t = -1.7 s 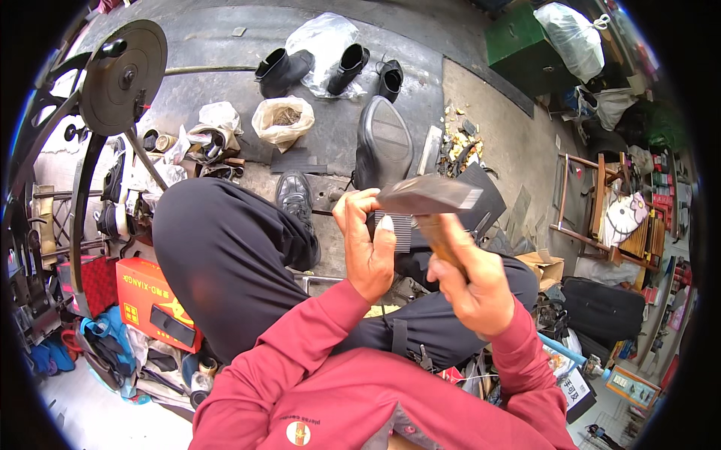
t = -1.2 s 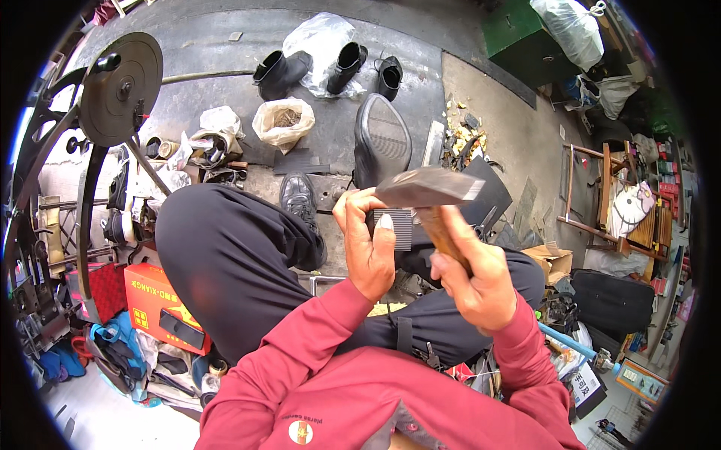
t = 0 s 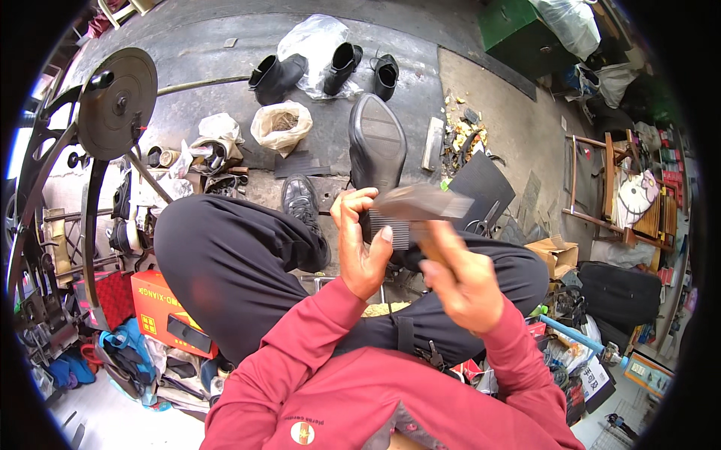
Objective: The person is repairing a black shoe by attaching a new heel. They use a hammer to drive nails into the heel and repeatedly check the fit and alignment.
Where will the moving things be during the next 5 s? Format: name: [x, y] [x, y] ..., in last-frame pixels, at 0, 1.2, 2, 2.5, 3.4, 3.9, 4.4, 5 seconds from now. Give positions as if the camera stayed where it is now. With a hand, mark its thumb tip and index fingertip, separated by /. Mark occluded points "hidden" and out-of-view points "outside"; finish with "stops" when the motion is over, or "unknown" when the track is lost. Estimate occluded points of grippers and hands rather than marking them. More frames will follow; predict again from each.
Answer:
hammer with wooden handle: [428, 225] [422, 216] [457, 229] [414, 226] [432, 217] [518, 231] [419, 226] [404, 206]
left hand: [389, 232]/[377, 206] [387, 233]/[374, 207] [388, 231]/[373, 202] [387, 229]/[368, 194] [387, 228]/[366, 191] [387, 229]/[366, 192] [385, 227]/[363, 189] [383, 235]/[361, 197]
right hand: [429, 264]/[432, 207] [429, 258]/[431, 205] [440, 262]/[446, 213] [413, 258]/[417, 234] [435, 250]/[441, 232] [456, 250]/[464, 224] [412, 251]/[419, 233] [393, 189]/[395, 196]

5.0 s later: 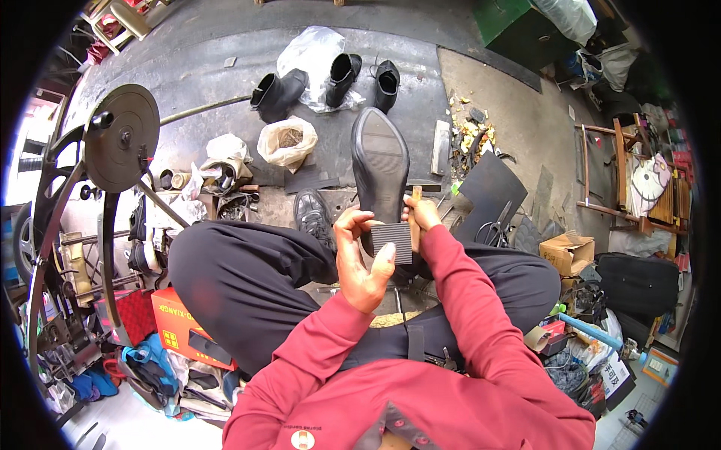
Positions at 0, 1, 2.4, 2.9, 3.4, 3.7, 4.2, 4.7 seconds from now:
black shoe with ribbed heel pad: [382, 178] [384, 184] [372, 165] [374, 149] [374, 158] [395, 173] [386, 175] [385, 179]
left hand: [389, 248]/[366, 212] [416, 247]/[395, 206] [340, 150]/[355, 145] [320, 153]/[346, 142] [349, 147]/[359, 142] [411, 238]/[387, 190] [388, 247]/[377, 213] [320, 192]/[325, 176]
right hand: [403, 196]/[406, 203] [413, 256]/[420, 214] [467, 176]/[445, 153] [430, 185]/[421, 159] [432, 179]/[425, 158] [450, 191]/[434, 191] [412, 246]/[409, 244] [406, 247]/[409, 258]

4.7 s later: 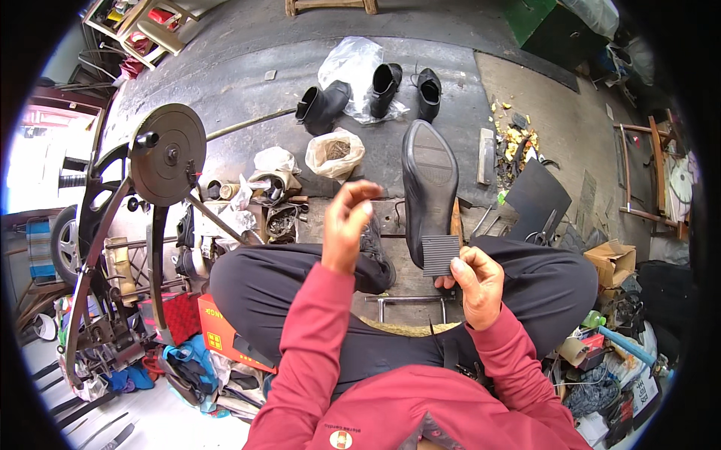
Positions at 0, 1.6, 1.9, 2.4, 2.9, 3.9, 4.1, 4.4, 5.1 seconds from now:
black shoe with ribbed heel pad: [431, 193] [422, 214] [421, 213] [425, 197] [430, 197] [434, 200] [434, 199] stops
left hand: [368, 206]/[373, 190] [323, 163]/[320, 160] [321, 158]/[320, 155] [327, 135]/[324, 131] [412, 274]/[412, 273] [416, 257]/[419, 261] [414, 258]/[418, 263] [398, 268]/[390, 265] [415, 259]/[414, 250]
right hand: [452, 262]/[455, 272] [434, 298]/[452, 296] [433, 300]/[451, 291] [436, 285]/[448, 255] [441, 263]/[447, 239] [440, 256]/[436, 247] [436, 257]/[428, 263] [434, 258]/[427, 259] [433, 267]/[429, 264]

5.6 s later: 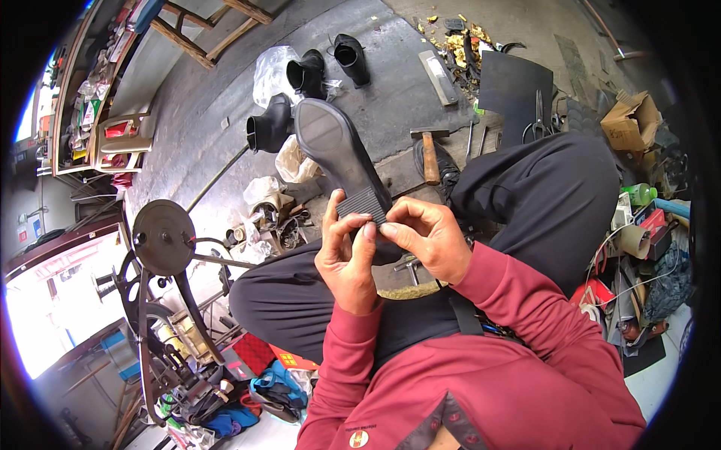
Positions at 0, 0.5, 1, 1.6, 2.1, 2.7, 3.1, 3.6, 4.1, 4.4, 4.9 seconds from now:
hammer with wooden handle: [429, 151] [429, 151] [430, 157] [438, 141] [450, 191] [432, 210] [435, 214] [445, 200] [428, 204] [420, 209] [422, 200]
small metal nail: [371, 220] [369, 225] [380, 229] [393, 231] [391, 210] [391, 206] [391, 208] hidden hidden hidden hidden
left hand: [371, 229]/[365, 218] [373, 232]/[367, 223] [380, 238]/[374, 228] [390, 240]/[386, 228] [388, 218]/[384, 213] [389, 213]/[382, 207] [389, 216]/[383, 210] [404, 214]/[383, 203] [408, 211]/[375, 186] [409, 212]/[372, 186] [406, 210]/[367, 180]
right hand: [385, 230]/[385, 230] [382, 235]/[385, 233] [420, 134]/[426, 131] [426, 142]/[432, 140] [473, 251]/[452, 186] [461, 259]/[429, 204] [462, 261]/[428, 209] [470, 253]/[443, 192] [460, 251]/[420, 194] [458, 251]/[417, 198] [450, 255]/[410, 193]

